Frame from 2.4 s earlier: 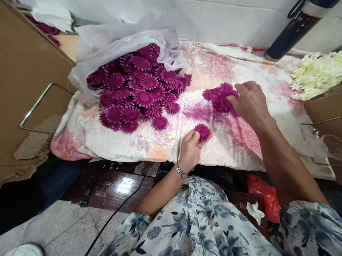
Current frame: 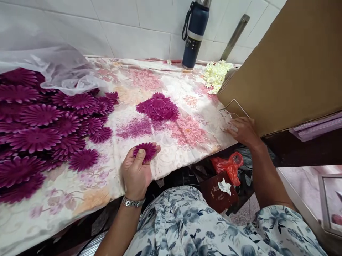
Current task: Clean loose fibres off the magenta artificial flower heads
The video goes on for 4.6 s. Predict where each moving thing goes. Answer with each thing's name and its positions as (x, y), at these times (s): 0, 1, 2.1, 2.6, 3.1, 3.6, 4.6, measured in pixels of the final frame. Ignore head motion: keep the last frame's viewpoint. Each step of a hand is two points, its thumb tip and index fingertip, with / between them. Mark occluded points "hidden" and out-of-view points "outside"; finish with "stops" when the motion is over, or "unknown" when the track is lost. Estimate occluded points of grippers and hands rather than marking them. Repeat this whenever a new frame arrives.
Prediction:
magenta artificial flower head: (146, 151) (138, 153) (131, 161) (110, 164) (133, 157) stops
left hand: (144, 148)/(145, 147) (134, 152)/(139, 153) (125, 155)/(131, 159) (115, 159)/(126, 158) (122, 153)/(135, 154) (129, 161)/(137, 164) (132, 159)/(137, 164)
right hand: (226, 129)/(228, 126) (145, 177)/(133, 160) (133, 169)/(133, 159) (154, 159)/(149, 157) (141, 162)/(138, 159) (138, 160)/(141, 154) (138, 158)/(141, 153)

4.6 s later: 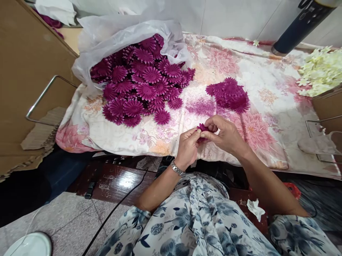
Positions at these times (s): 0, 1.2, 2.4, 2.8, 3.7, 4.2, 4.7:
magenta artificial flower head: (203, 129) (200, 129) (208, 121) (211, 126) (204, 127) (206, 124) (206, 124)
left hand: (205, 129)/(204, 136) (198, 128)/(198, 129) (210, 120)/(206, 118) (215, 126)/(213, 122) (207, 124)/(206, 125) (205, 123)/(203, 124) (207, 123)/(208, 123)
right hand: (205, 131)/(208, 128) (247, 118)/(250, 110) (234, 107)/(232, 106) (212, 125)/(216, 126) (205, 127)/(208, 126) (231, 106)/(227, 113) (206, 125)/(210, 127)

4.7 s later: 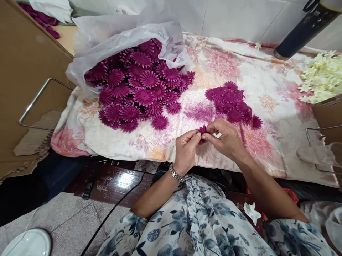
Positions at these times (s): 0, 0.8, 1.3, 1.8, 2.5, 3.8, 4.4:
right hand: (203, 133)/(208, 136) (215, 125)/(217, 123) (209, 131)/(206, 133) (206, 134)/(208, 132) (213, 125)/(220, 137) (209, 128)/(208, 133) (206, 135)/(208, 133)

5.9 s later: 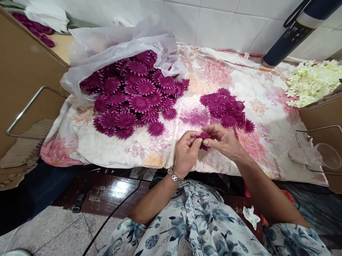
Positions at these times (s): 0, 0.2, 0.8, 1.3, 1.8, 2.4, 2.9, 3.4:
left hand: (203, 138)/(201, 135) (200, 137)/(199, 138) (202, 141)/(204, 140) (205, 140)/(201, 141) (202, 140)/(200, 139) (199, 138)/(196, 139) (195, 141)/(196, 133) (205, 138)/(201, 140)
right hand: (203, 141)/(203, 133) (203, 140)/(206, 138) (201, 142)/(202, 140) (206, 134)/(211, 145) (203, 140)/(206, 139) (216, 129)/(217, 139) (207, 135)/(210, 134) (207, 134)/(215, 146)

